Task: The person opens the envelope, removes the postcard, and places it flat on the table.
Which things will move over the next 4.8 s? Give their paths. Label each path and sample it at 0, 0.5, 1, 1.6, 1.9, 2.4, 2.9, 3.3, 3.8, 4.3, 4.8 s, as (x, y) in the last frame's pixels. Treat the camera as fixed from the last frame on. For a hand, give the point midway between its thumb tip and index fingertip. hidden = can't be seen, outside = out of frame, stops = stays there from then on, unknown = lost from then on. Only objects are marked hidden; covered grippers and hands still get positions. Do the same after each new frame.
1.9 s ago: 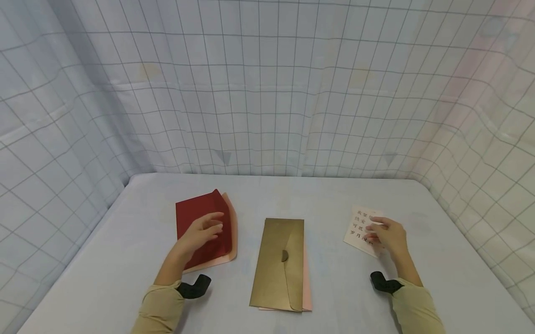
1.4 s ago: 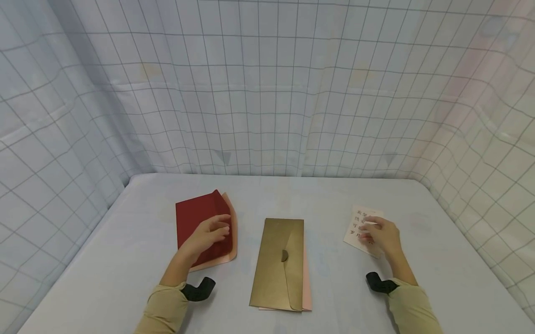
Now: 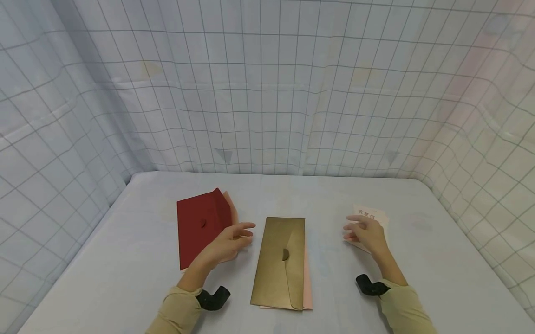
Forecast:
left hand: (245, 233) (248, 236) (251, 238) (252, 238) (251, 237) (252, 238) (253, 238) (253, 238) (253, 237) (254, 238) (259, 243)
right hand: (340, 220) (332, 222) (323, 226) (311, 233) (305, 237) (301, 240) (297, 242) (294, 243) stops

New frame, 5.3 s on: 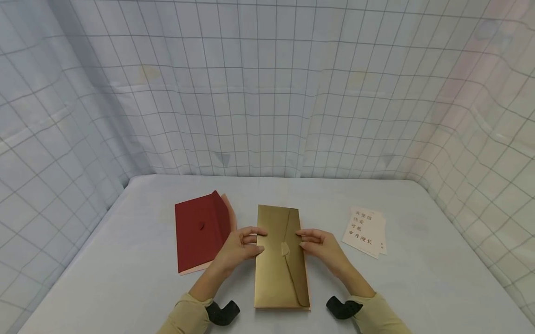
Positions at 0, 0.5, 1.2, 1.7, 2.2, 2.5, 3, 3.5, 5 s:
gold envelope: (280, 255) (281, 252) (280, 251) (280, 251) (278, 249) (277, 248) (275, 245) (273, 240) (271, 236)
left hand: (258, 241) (259, 239) (259, 239) (258, 239) (256, 237) (254, 237) (252, 234) (248, 231) (246, 226)
right hand: (289, 239) (285, 239) (280, 242) (281, 240) (283, 237) (284, 235) (286, 232) (294, 224) (297, 226)

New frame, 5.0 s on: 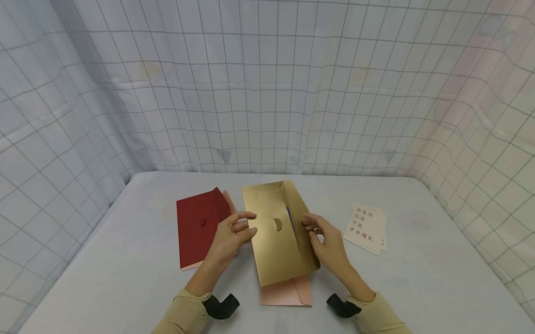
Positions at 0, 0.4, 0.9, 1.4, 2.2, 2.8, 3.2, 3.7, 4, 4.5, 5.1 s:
blue postcard with white text: hidden hidden (295, 219) (298, 233) (302, 248) (302, 249) (302, 249) (302, 248) (302, 247) stops
right hand: (299, 223) (294, 226) (291, 229) (290, 232) (289, 235) (290, 234) (290, 234) (291, 233) (293, 232) (295, 230) (297, 228)

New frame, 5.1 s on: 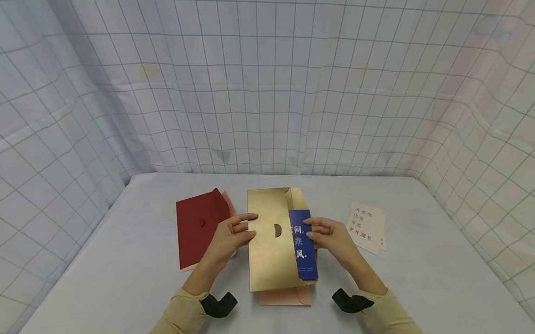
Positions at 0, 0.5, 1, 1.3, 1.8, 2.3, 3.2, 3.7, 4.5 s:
gold envelope: (272, 238) (270, 237) (268, 236) (267, 236) (265, 236) (265, 235) (260, 234) (256, 231) (249, 228)
blue postcard with white text: (303, 244) (303, 242) (302, 241) (303, 239) (303, 239) (303, 238) (303, 235) (306, 232) (312, 228)
left hand: (249, 224) (247, 223) (245, 221) (244, 221) (243, 221) (242, 219) (238, 218) (234, 217) (226, 214)

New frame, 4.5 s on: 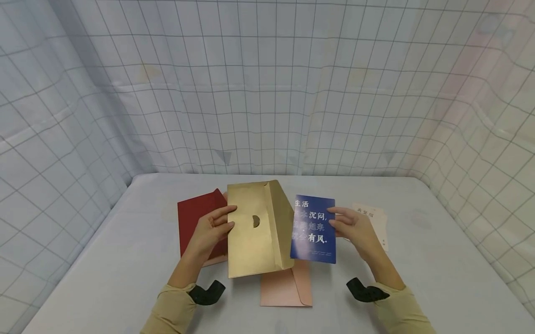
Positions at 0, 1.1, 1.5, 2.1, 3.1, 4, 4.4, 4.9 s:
gold envelope: (250, 228) (240, 225) (236, 224) (232, 223) (222, 219) (211, 218) (208, 219) (202, 219)
blue postcard with white text: (313, 228) (326, 222) (330, 220) (337, 219) (349, 217) (360, 219) (363, 220) (365, 221)
left hand: (227, 215) (216, 213) (213, 212) (207, 211) (197, 210) (186, 209) (183, 210) (179, 211)
right hand: (321, 215) (333, 211) (337, 210) (345, 210) (355, 210) (366, 212) (370, 213) (372, 214)

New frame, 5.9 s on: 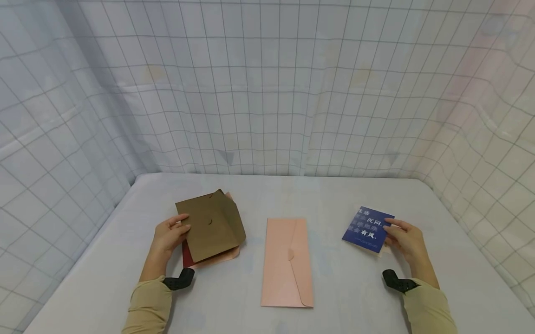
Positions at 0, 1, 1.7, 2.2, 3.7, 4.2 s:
left hand: (182, 220) (180, 221) (179, 219) (186, 217) (222, 220) (232, 224)
right hand: (374, 223) (383, 226) (384, 225) (381, 221) (361, 217) (354, 219)

